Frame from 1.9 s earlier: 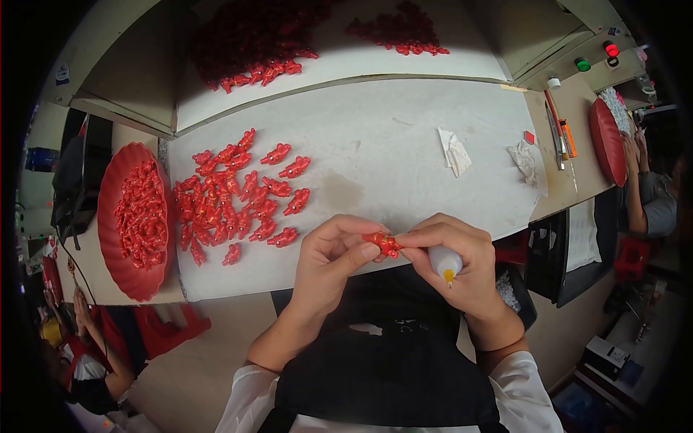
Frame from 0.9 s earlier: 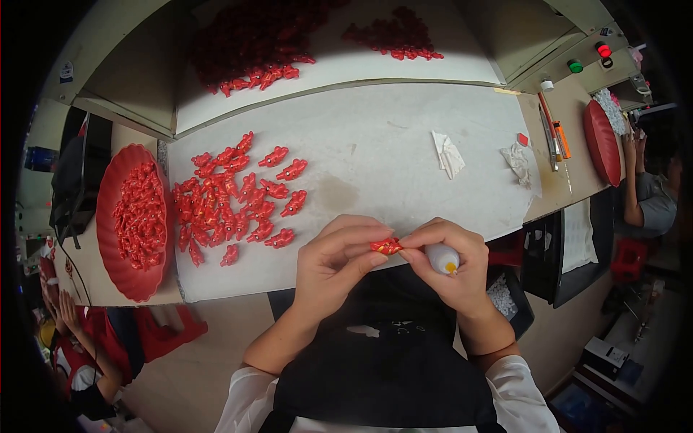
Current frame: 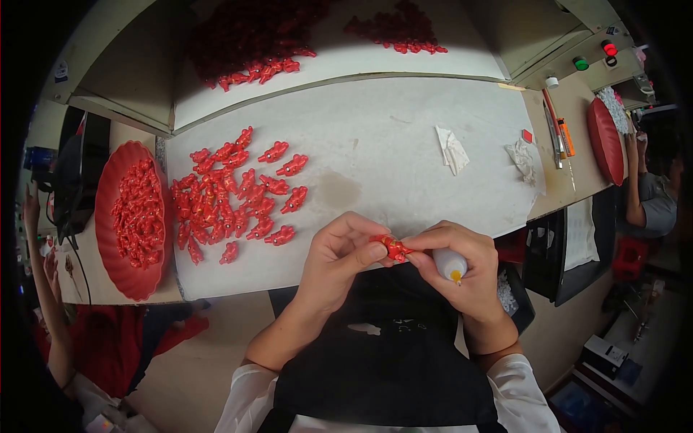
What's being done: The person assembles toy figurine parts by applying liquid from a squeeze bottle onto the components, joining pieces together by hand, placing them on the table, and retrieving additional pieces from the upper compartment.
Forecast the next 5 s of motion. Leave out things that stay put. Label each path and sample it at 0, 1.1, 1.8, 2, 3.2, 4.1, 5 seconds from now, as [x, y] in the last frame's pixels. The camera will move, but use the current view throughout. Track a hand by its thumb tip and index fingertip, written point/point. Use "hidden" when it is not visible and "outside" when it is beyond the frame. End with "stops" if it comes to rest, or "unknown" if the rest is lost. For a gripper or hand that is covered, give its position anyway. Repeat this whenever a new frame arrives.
white squeeze bottle with yellow nozzle: [450, 264] [452, 259] [456, 252] [464, 248] [483, 236] [462, 235] [498, 292]
red toy figurine: [392, 248] [398, 250] [402, 225] [353, 190] [300, 170] stops
red toy figurine body: hidden hidden hidden hidden hidden [343, 202] [392, 255]
left hand: [381, 246]/[381, 234] [385, 257]/[387, 242] [376, 237]/[390, 227] [337, 209]/[350, 193] [332, 25]/[341, 18] [348, 212]/[350, 190] [379, 253]/[386, 239]
right hand: [410, 255]/[409, 243] [413, 256]/[415, 245] [418, 244]/[425, 225] [430, 237]/[437, 220] [461, 240]/[480, 207] [447, 246]/[455, 216] [463, 318]/[510, 279]

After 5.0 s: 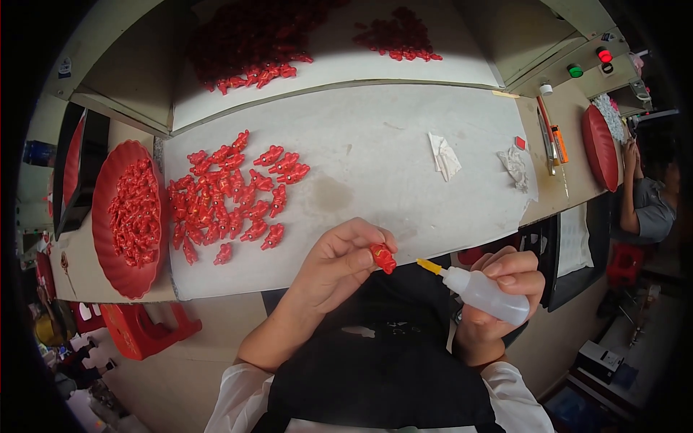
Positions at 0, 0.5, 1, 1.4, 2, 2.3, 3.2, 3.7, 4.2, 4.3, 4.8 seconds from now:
white squeeze bottle with yellow nozzle: [487, 296] [453, 310] [449, 310] [449, 310] [452, 308] [451, 308] [394, 22] [405, 69] [450, 254] [449, 257] [442, 263]
red toy figurine body: [382, 258] [380, 260] [379, 260] [379, 260] [380, 260] [380, 259] [335, 243] [333, 234] [384, 252] stops
small red figurine part: hidden hidden hidden hidden hidden hidden hidden [366, 78] [404, 251] [402, 253] [396, 252]
right hand: [452, 320]/[499, 283] [418, 332]/[460, 301] [414, 329]/[457, 302] [414, 332]/[458, 301] [417, 330]/[460, 300] [416, 331]/[458, 299] [381, 28]/[387, 19] [376, 85]/[378, 75] [411, 256]/[409, 244] [410, 258]/[409, 246] [408, 264]/[402, 244]

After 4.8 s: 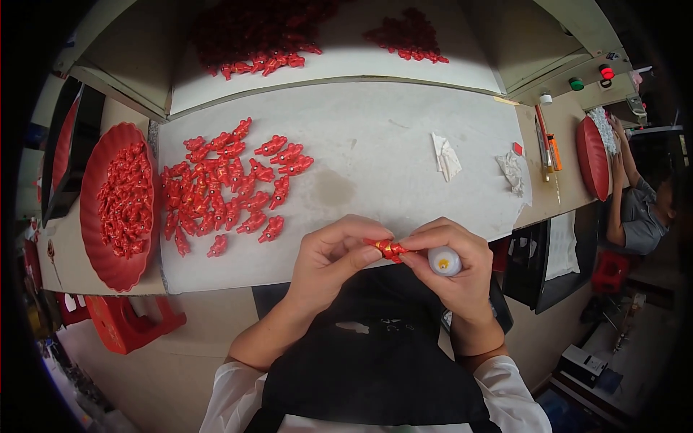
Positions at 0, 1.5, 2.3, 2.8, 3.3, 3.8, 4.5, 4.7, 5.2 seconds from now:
white squeeze bottle with yellow nozzle: [444, 261] [443, 276] [439, 276] [440, 272] [427, 293] [429, 296] [442, 264] [440, 262] [535, 326]
red toy figurine body: [387, 250] [385, 257] [383, 258] [384, 255] [383, 248] [387, 247] [390, 249] [390, 249] [321, 207]
right hand: [409, 261]/[406, 241] [405, 276]/[403, 253] [407, 267]/[403, 258] [406, 266]/[402, 253] [402, 265]/[403, 255] [400, 263]/[406, 260] [406, 260]/[407, 245] [407, 258]/[406, 245] [513, 363]/[509, 359]

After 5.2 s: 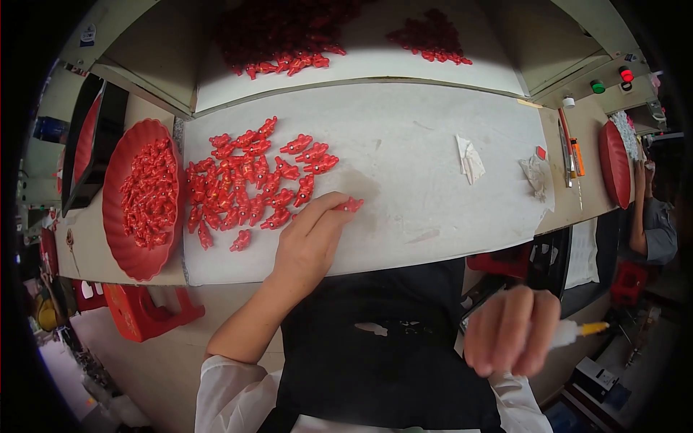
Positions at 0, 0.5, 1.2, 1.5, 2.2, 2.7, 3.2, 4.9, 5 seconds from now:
white squeeze bottle with yellow nozzle: [554, 334] [595, 395] [629, 357] [623, 305] [493, 243] [492, 252] [517, 293] [487, 312] [487, 313]
red toy figurine body: [348, 205] [345, 208] [325, 204] stops
red toy figurine body: hidden hidden hidden hidden [392, 198] [408, 234] [417, 257] hidden hidden
left hand: [339, 224]/[345, 214] [336, 223]/[340, 214] [386, 4]/outside outside [387, 225]/[400, 172] [391, 238]/[403, 214] [401, 251]/[415, 239] unknown
right hand: [529, 371]/[526, 367] outside [605, 416]/[618, 405] [603, 363]/[613, 362] [492, 260]/[494, 217] [489, 268]/[492, 219] [480, 319]/[525, 279] [448, 334]/[495, 302] [449, 334]/[497, 303]

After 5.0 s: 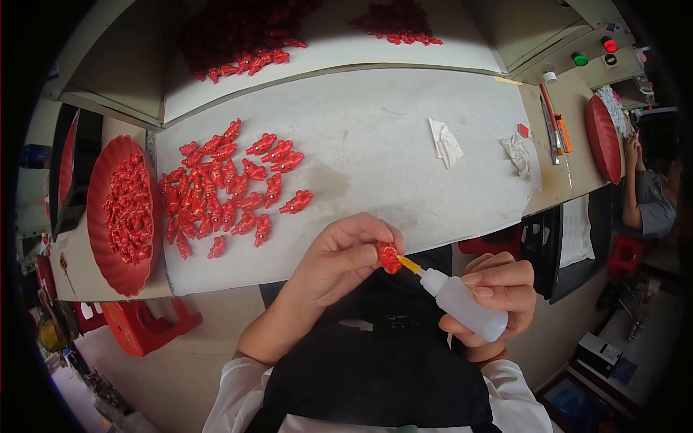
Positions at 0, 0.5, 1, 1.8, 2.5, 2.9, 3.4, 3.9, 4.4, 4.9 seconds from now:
white squeeze bottle with yellow nozzle: [466, 305] [468, 307] [464, 308] [458, 115] [382, 38] [383, 29] [384, 23] [472, 145] [461, 212] [454, 225]
red toy figurine body: hidden [389, 257] [378, 250] [360, 240] [350, 215] [353, 217] [355, 213] [368, 217] [381, 226] [390, 229]
small red figurine part: hidden hidden hidden hidden hidden hidden hidden [427, 141] [411, 212] [404, 227]
right hand: [426, 330]/[475, 295] [425, 328]/[474, 296] [426, 332]/[472, 299] [440, 128]/[454, 100] [385, 47]/[374, 34] [381, 39]/[373, 23] [382, 35]/[375, 20] [427, 145]/[434, 140] [417, 217]/[417, 203] [409, 232]/[409, 219]

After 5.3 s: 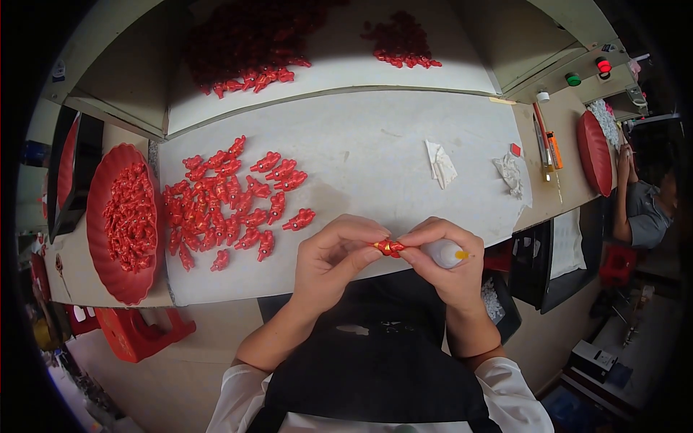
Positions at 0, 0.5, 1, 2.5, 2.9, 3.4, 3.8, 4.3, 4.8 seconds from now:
white squeeze bottle with yellow nozzle: [445, 253] [448, 262] [445, 273] hidden [441, 292] [439, 305] [428, 310] [424, 308] [445, 267]
red toy figurine body: [387, 248] [391, 250] [390, 254] [390, 250] [394, 258] [396, 266] [393, 250] stops
small red figurine part: [398, 247] [402, 250] [401, 255] [401, 251] [403, 265] [404, 272] [403, 258] stops
left hand: [375, 253]/[382, 237] [376, 253]/[383, 238] [377, 254]/[384, 240] [381, 249]/[387, 237] [384, 258]/[391, 245] [385, 264]/[395, 253] [382, 257]/[393, 236] [382, 260]/[390, 238] [386, 260]/[388, 244]

